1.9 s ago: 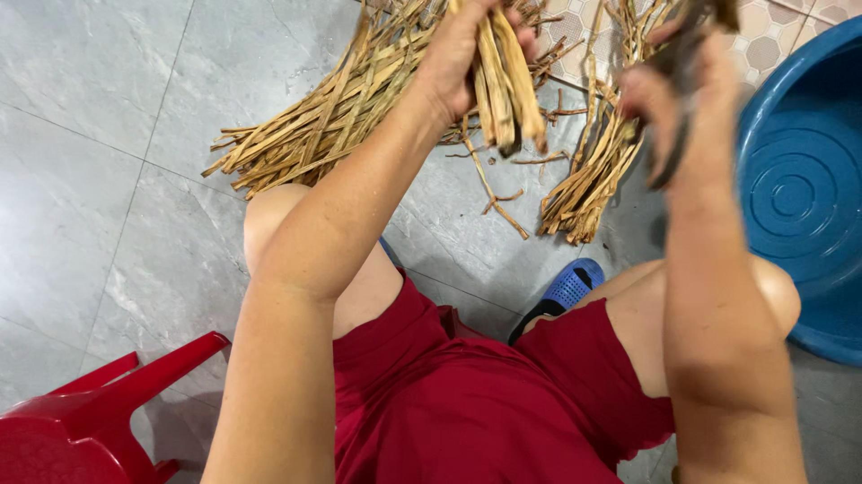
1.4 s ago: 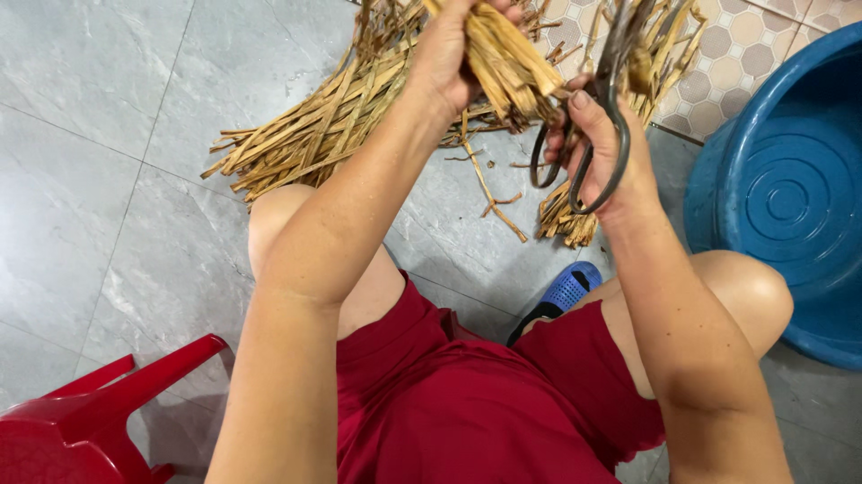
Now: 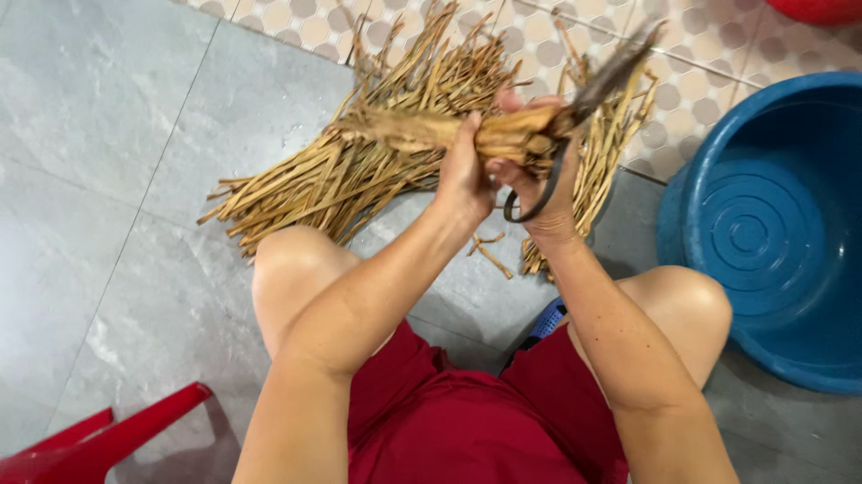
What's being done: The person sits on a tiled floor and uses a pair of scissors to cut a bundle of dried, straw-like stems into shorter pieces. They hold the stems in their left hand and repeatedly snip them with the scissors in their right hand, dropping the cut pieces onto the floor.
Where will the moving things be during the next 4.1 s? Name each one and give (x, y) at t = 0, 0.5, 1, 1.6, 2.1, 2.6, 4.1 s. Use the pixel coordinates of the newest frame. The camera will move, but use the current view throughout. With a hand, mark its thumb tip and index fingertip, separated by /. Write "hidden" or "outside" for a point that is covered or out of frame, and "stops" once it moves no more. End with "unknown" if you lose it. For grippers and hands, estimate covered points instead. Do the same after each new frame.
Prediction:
large dark metal scissors: (568, 124) (612, 127) (603, 129) (577, 135) (554, 168) (551, 177) (558, 177)
bundle of dried stems: (458, 134) (523, 159) (495, 180) (441, 153) (435, 152) (435, 147) (442, 154)
left hand: (471, 110)/(498, 111) (511, 205)/(492, 142) (514, 207)/(520, 162) (462, 164)/(461, 163) (460, 170)/(458, 163) (454, 166)/(452, 161) (457, 167)/(459, 170)
right hand: (490, 162)/(527, 115) (551, 159)/(564, 121) (538, 158)/(534, 129) (544, 160)/(557, 116) (530, 198)/(536, 157) (524, 203)/(534, 174) (529, 205)/(543, 174)

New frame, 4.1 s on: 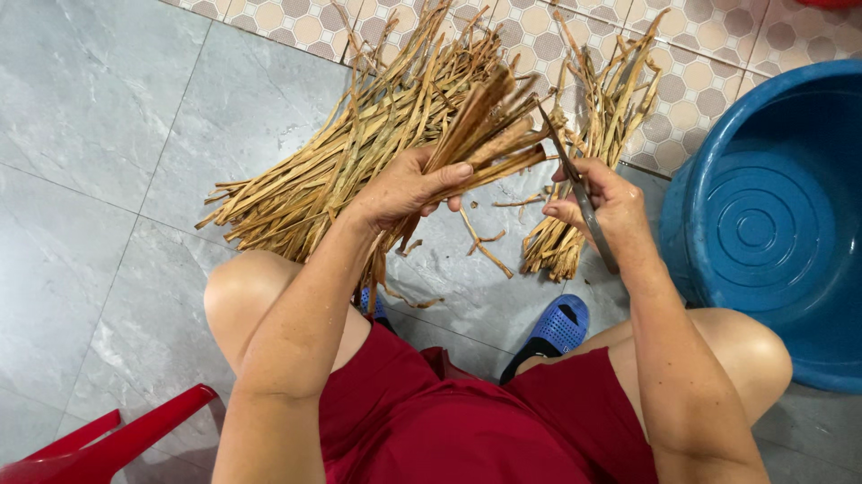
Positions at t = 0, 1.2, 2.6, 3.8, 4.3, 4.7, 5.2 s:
large dark metal scissors: (575, 181) (572, 184) (565, 185) outside outside (861, 216) (774, 212)
bundle of dried stems: (455, 159) (464, 173) (470, 178) hidden (593, 149) (586, 148) hidden
left hand: (470, 172)/(472, 174) (477, 182)/(465, 202) (474, 188)/(451, 212) unknown
right hand: (544, 210)/(559, 178) (542, 212)/(554, 179) (537, 204)/(549, 175) outside outside (841, 175)/(855, 163) (770, 166)/(777, 153)

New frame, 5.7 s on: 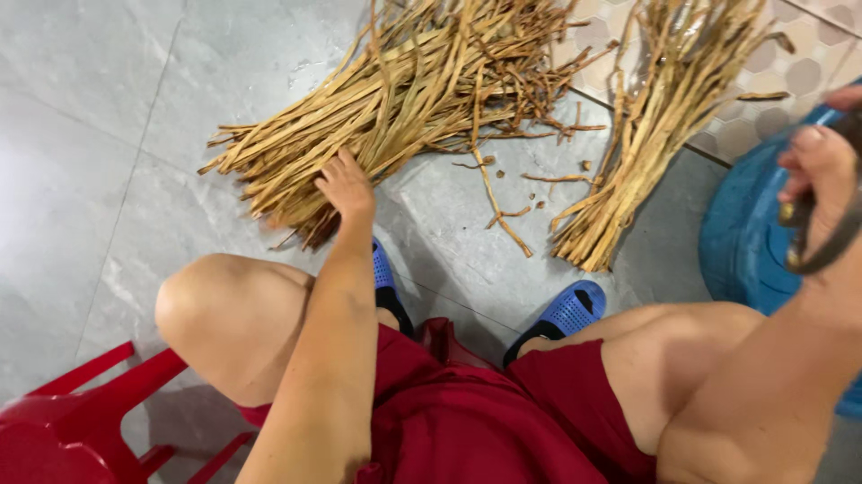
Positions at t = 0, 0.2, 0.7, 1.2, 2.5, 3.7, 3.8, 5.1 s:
large dark metal scissors: (835, 195) (828, 163) (821, 109) (844, 119) (790, 132) (771, 143) (823, 142) (728, 157)
bundle of dried stems: hidden hidden (396, 141) (398, 97) (435, 46) (464, 13) (464, 15) (478, 32)
left hand: (356, 165)/(339, 145) (362, 165)/(354, 149) (390, 174)/(376, 162) (411, 104)/(411, 95) (482, 87)/(469, 74) outside outside outside
right hand: (807, 148)/(822, 126) (786, 132)/(802, 115) (751, 116)/(790, 92) (775, 112)/(818, 87) (723, 137)/(761, 109) (754, 120)/(758, 102) (777, 125)/(804, 107) (657, 154)/(713, 137)

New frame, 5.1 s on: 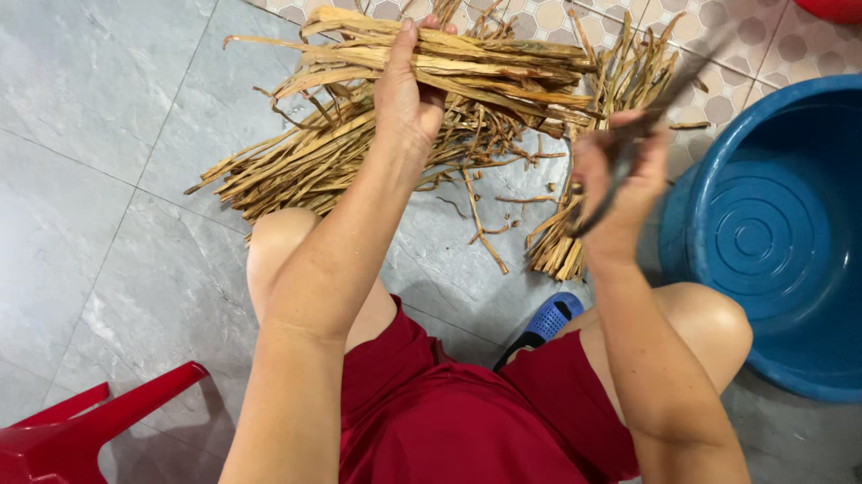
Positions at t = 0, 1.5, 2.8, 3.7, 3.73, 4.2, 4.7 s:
large dark metal scissors: (630, 137) (625, 122) (615, 147) (630, 153) (626, 157) (633, 139) (602, 157)
bundle of dried stems: (438, 65) (466, 75) (452, 59) (576, 154) (569, 157) (523, 156) (466, 115)
left hand: (408, 25)/(426, 22) (436, 41)/(453, 38) (408, 25)/(427, 18) (513, 180)/(511, 147) (510, 170)/(508, 128) (503, 201)/(503, 201) (458, 114)/(464, 149)
right hand: (581, 141)/(617, 124) (570, 118)/(622, 107) (583, 130)/(608, 129) (582, 143)/(572, 124) (576, 149)/(566, 127) (584, 142)/(584, 141) (570, 186)/(591, 139)

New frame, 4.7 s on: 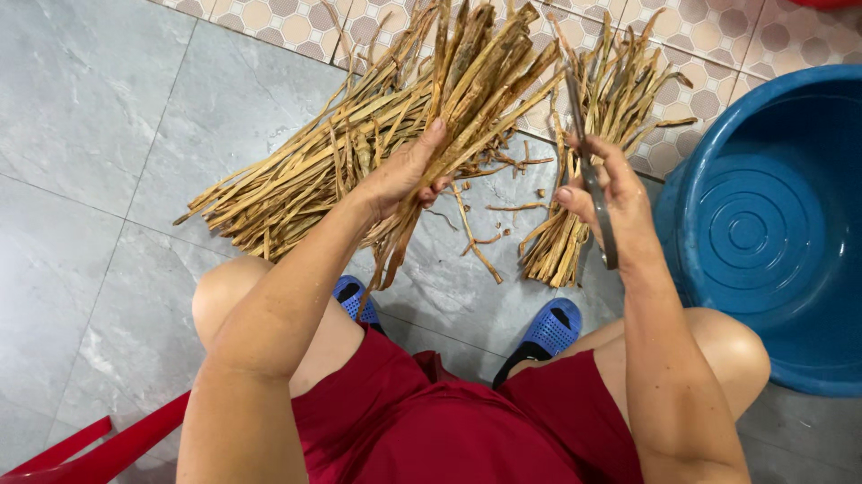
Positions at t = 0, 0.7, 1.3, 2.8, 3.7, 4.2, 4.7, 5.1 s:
large dark metal scissors: (587, 161) (560, 172) (565, 169) (642, 127) (607, 158) (597, 167) (591, 174) (581, 175)
bundle of dried stems: (451, 128) (417, 125) (434, 124) (484, 165) (458, 133) (465, 148) (455, 143) (469, 168)
left hand: (443, 128)/(452, 161) (442, 136)/(435, 147) (444, 134)/(444, 161) (477, 179)/(474, 202) (455, 168)/(455, 170) (442, 180)/(456, 171) (452, 174)/(450, 177) (465, 194)/(467, 192)
right hand: (557, 192)/(576, 144) (534, 199)/(545, 163) (539, 191)/(551, 164) (602, 128)/(649, 98) (575, 185)/(590, 143) (567, 186)/(582, 154) (564, 203)/(577, 162) (552, 203)/(570, 160)

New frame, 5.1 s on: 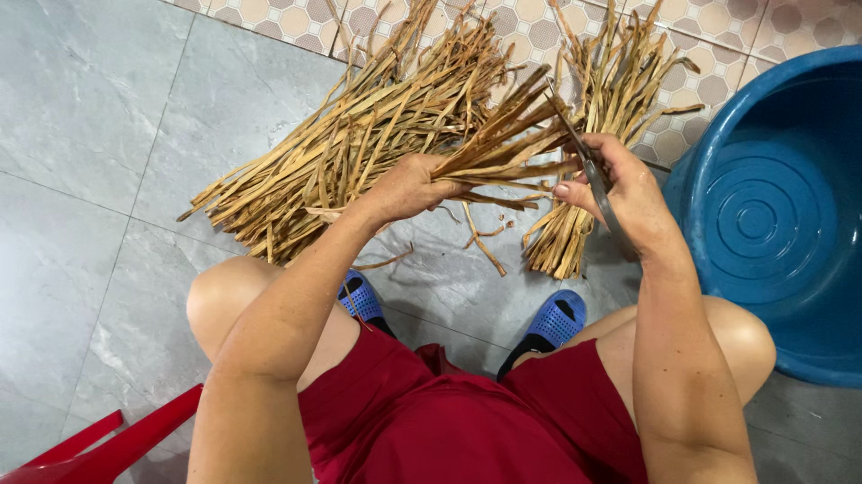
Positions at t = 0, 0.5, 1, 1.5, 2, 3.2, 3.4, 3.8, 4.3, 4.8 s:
large dark metal scissors: (587, 164) (587, 173) (574, 165) (569, 166) (566, 169) (568, 173) (575, 167) (648, 136) (639, 147) (600, 179)
bundle of dried stems: (471, 159) (471, 169) (469, 173) (468, 184) (461, 184) (449, 194) (450, 181) (452, 135) stops
left hand: (468, 186)/(470, 183) (464, 173)/(455, 196) (466, 175)/(460, 197) (470, 190)/(454, 210) (465, 189)/(457, 199) (472, 200)/(474, 185) (466, 188)/(467, 177) (453, 173)/(439, 180) (448, 153)/(431, 186) (441, 135)/(433, 184)
right hand: (557, 193)/(576, 149) (557, 204)/(578, 150) (546, 192)/(563, 164) (539, 191)/(562, 157) (535, 194)/(561, 156) (538, 193)/(558, 170) (550, 186)/(565, 166) (618, 141)/(620, 131) (604, 184)/(617, 138) (569, 204)/(580, 168)

